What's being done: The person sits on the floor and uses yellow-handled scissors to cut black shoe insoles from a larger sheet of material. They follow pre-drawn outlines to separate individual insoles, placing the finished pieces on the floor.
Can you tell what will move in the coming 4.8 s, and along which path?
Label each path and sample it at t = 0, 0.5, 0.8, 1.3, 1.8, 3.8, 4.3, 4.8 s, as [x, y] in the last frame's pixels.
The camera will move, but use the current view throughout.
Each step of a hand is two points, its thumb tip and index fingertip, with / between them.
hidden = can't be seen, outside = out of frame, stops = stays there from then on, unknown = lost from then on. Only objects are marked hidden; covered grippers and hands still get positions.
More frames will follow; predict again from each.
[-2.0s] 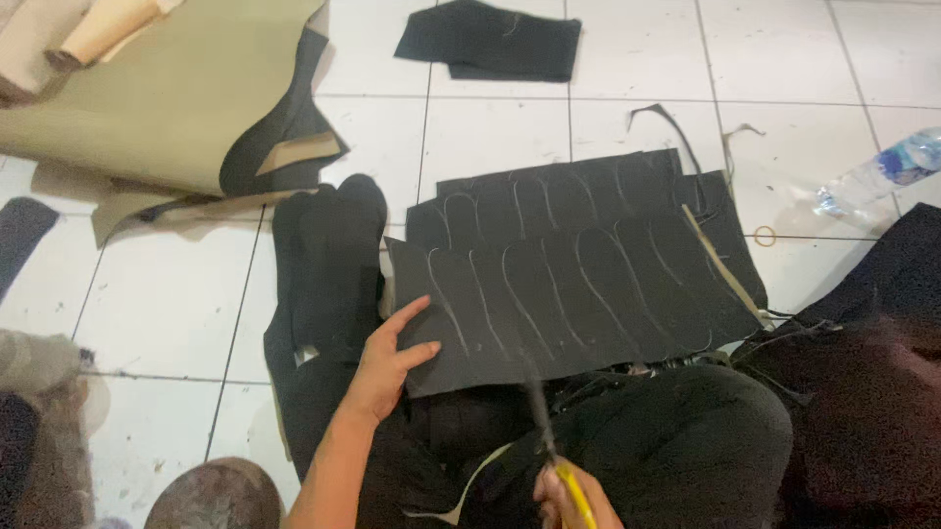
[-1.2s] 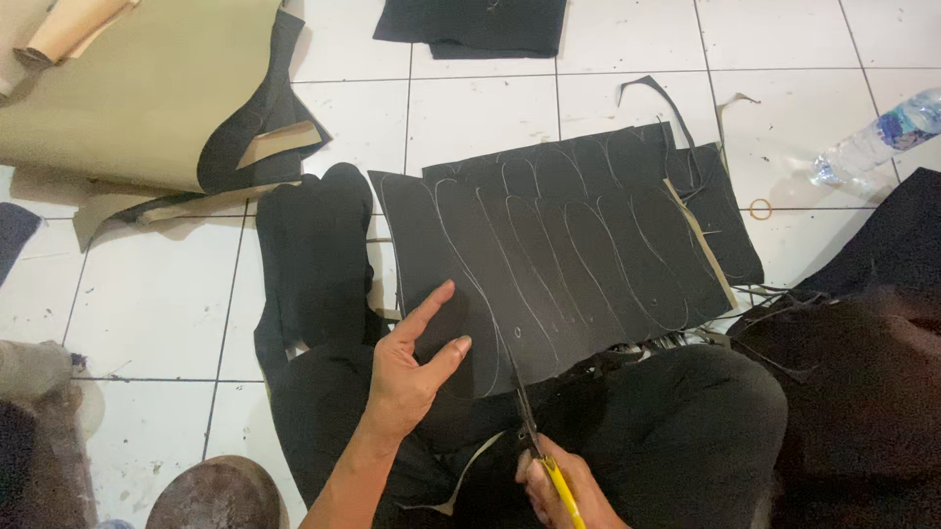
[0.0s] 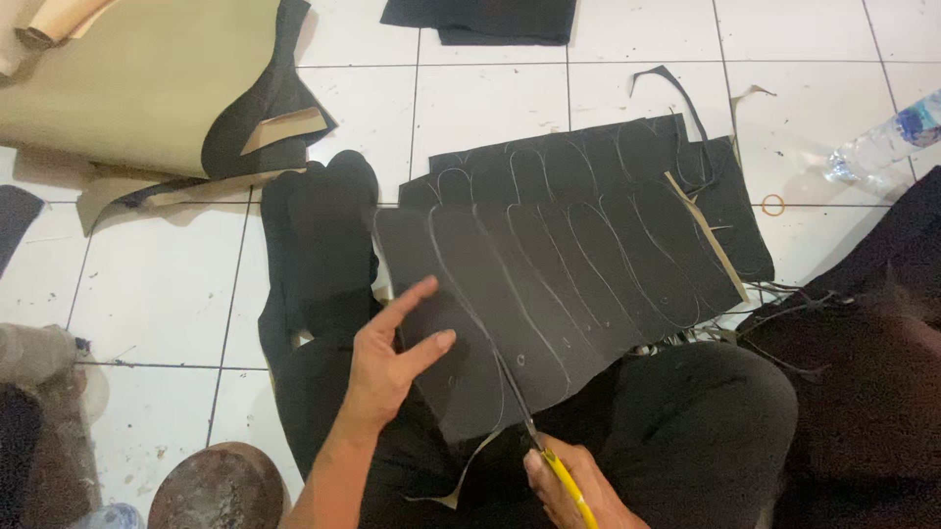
yellow-handled scissors: [535, 438] [537, 446] [537, 449] [522, 437] [529, 434] [490, 404] [430, 419] [495, 445]
black sheet with insole outlines: [562, 294] [553, 301] [557, 306] [570, 298] [576, 301] [562, 289] [537, 311] [558, 290]
black insole piece: hidden hidden hidden hidden hidden [439, 427] [385, 448] [427, 407]
left hand: [447, 335]/[433, 283] [453, 355]/[448, 293] [447, 357]/[447, 296] [452, 369]/[462, 301] [458, 371]/[462, 308] [434, 378]/[430, 319] [388, 423]/[390, 374] [415, 402]/[418, 375]
right hand: [524, 450]/[541, 483] [538, 466]/[530, 460] [525, 462]/[545, 487] [536, 459]/[514, 474] [529, 468]/[524, 436] [451, 517]/[467, 505] [414, 430]/[427, 453] [481, 482]/[490, 427]

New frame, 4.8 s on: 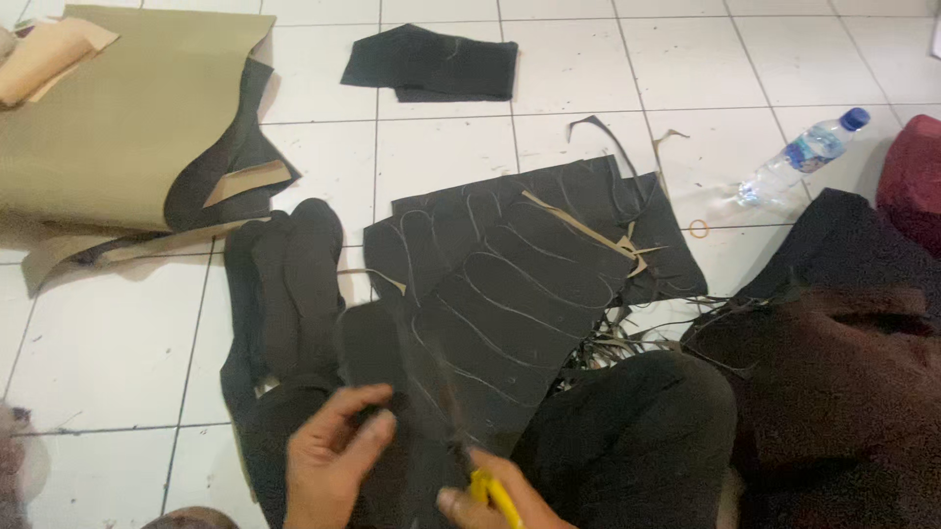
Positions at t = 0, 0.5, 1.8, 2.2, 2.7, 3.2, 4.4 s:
yellow-handled scissors: [468, 460] [558, 426] [510, 462] [517, 465] [510, 467] [523, 460] [531, 453]
black insole piece: [400, 426] [488, 373] [410, 338] [416, 341] [394, 328] [419, 339] [436, 355]
left hand: [388, 422]/[389, 396] [489, 432]/[493, 412] [467, 397]/[435, 353] [468, 396]/[438, 353] [433, 383]/[412, 332] [453, 400]/[432, 347] [463, 426]/[457, 365]
right hand: [456, 496]/[462, 444] [522, 435]/[540, 454] [507, 494]/[511, 439] [501, 477]/[502, 492] [496, 489]/[503, 499] [507, 467]/[477, 450] [513, 459]/[503, 464]

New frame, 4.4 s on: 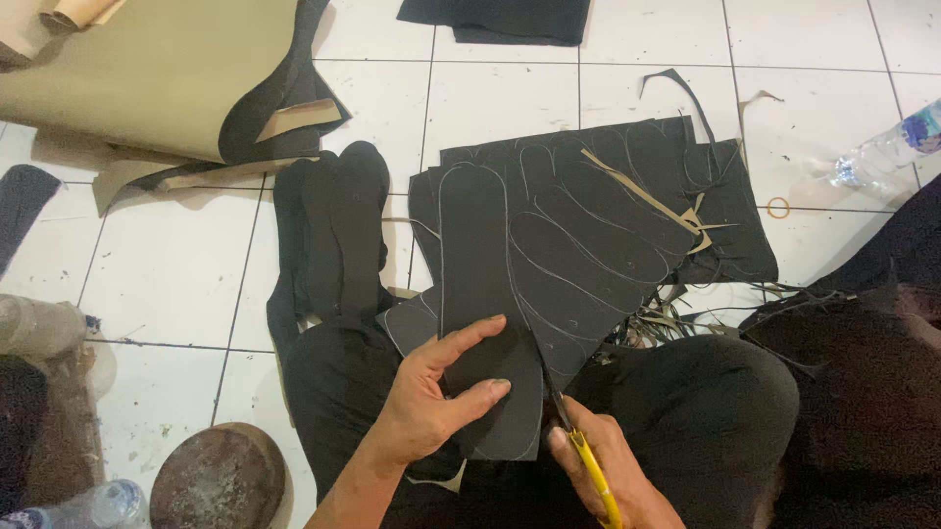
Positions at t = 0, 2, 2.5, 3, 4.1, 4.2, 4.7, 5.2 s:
yellow-handled scissors: [568, 423] hidden hidden [579, 421] [578, 396] [580, 397] [589, 402] [600, 406]
black insole piece: [482, 312] [527, 401] [533, 403] [538, 416] [520, 437] [515, 436] [481, 436] [453, 441]
left hand: [503, 388]/[503, 325] [509, 349]/[499, 288] [511, 354]/[496, 291] [527, 376]/[521, 311] [525, 382]/[529, 326] [522, 383]/[529, 328] [503, 382]/[525, 335] [490, 389]/[521, 346]

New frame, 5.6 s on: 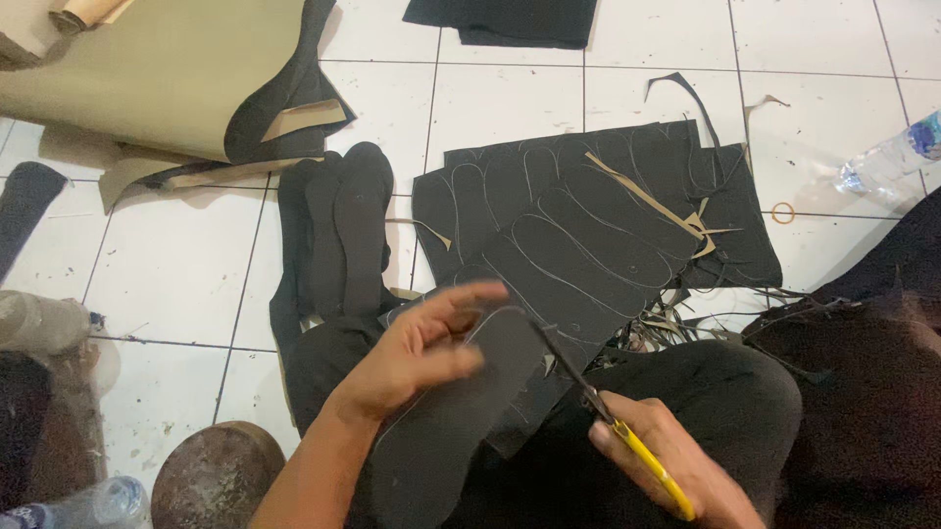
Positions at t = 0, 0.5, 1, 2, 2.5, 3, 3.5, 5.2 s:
yellow-handled scissors: [601, 408] [559, 411] [572, 406] [564, 398] [565, 396] [570, 399] [571, 409] [560, 418]
black insole piece: [438, 429] [411, 359] [409, 376] [423, 295] [434, 289] [447, 283] [453, 271] [474, 273]
left hand: [480, 361]/[504, 295] [490, 368]/[502, 331] [518, 353]/[532, 351] [490, 347]/[456, 360] [523, 351]/[502, 325] [519, 350]/[502, 307] [506, 353]/[496, 300] [499, 351]/[492, 291]
right hand: [592, 427]/[618, 445] [542, 417]/[527, 422] [560, 415]/[523, 373] [549, 406]/[538, 422] [549, 409]/[527, 391] [561, 409]/[547, 422] [559, 421]/[557, 436] [540, 426]/[530, 429]

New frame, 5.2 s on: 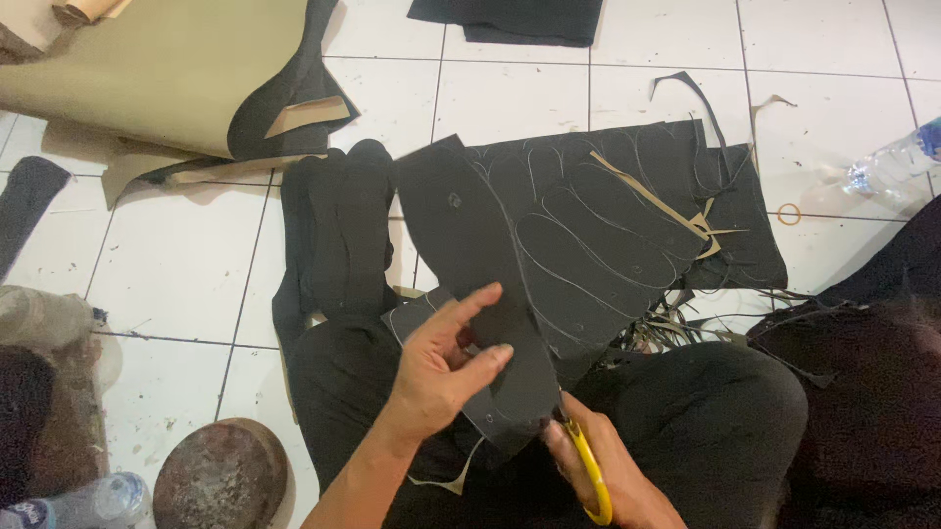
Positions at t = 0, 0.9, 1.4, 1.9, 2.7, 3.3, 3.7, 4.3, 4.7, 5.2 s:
yellow-handled scissors: [566, 419] [581, 448] [592, 457] [587, 407] [574, 408] [586, 404] [588, 399] [597, 395] [600, 399] [598, 405]
black insole piece: [481, 272] [506, 337] [519, 352] [539, 381] [504, 366] [521, 403] [517, 412] [500, 423] [468, 430] [439, 416]
left hand: [505, 351]/[499, 290] [502, 336]/[488, 274] [515, 350]/[501, 287] [536, 378]/[532, 313] [502, 347]/[496, 296] [523, 369]/[518, 315] [524, 383]/[530, 331] [520, 396]/[533, 344] [504, 396]/[525, 347] [472, 370]/[497, 319]
right hand: [546, 426]/[535, 430] [555, 454]/[530, 390] [548, 439]/[527, 404] [559, 397]/[537, 367] [560, 418]/[561, 432] [571, 411]/[550, 410] [574, 413]/[552, 395] [584, 405]/[580, 410] [586, 411]/[612, 425] [585, 417]/[611, 433]

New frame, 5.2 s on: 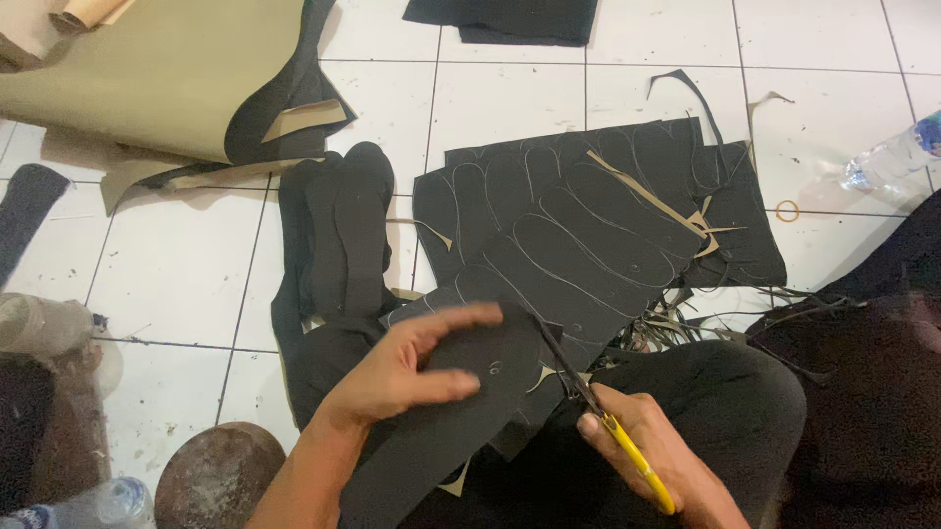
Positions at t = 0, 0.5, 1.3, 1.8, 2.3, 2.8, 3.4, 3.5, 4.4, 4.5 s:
yellow-handled scissors: [595, 406] [569, 402] [578, 399] [583, 402] [559, 399] [566, 394] [573, 401] stops
black insole piece: [434, 419] [416, 359] [412, 369] [400, 348] [416, 299] [428, 302] [427, 290] [427, 281] [435, 279] [436, 277]
left hand: [466, 372]/[491, 321] [501, 355]/[513, 336] [518, 348]/[521, 356] [504, 344]/[509, 359] [494, 348]/[459, 343] [524, 347]/[506, 326] [514, 352]/[498, 308] [510, 353]/[496, 308] [508, 364]/[506, 319] [507, 363]/[506, 319]
right hand: [582, 418]/[608, 434] [555, 408]/[553, 426] [565, 404]/[545, 408] [567, 409]/[566, 426] [543, 405]/[535, 420] [554, 408]/[533, 394] [558, 409]/[533, 368] [561, 412]/[543, 391] [562, 417]/[566, 424] [564, 415]/[562, 420]

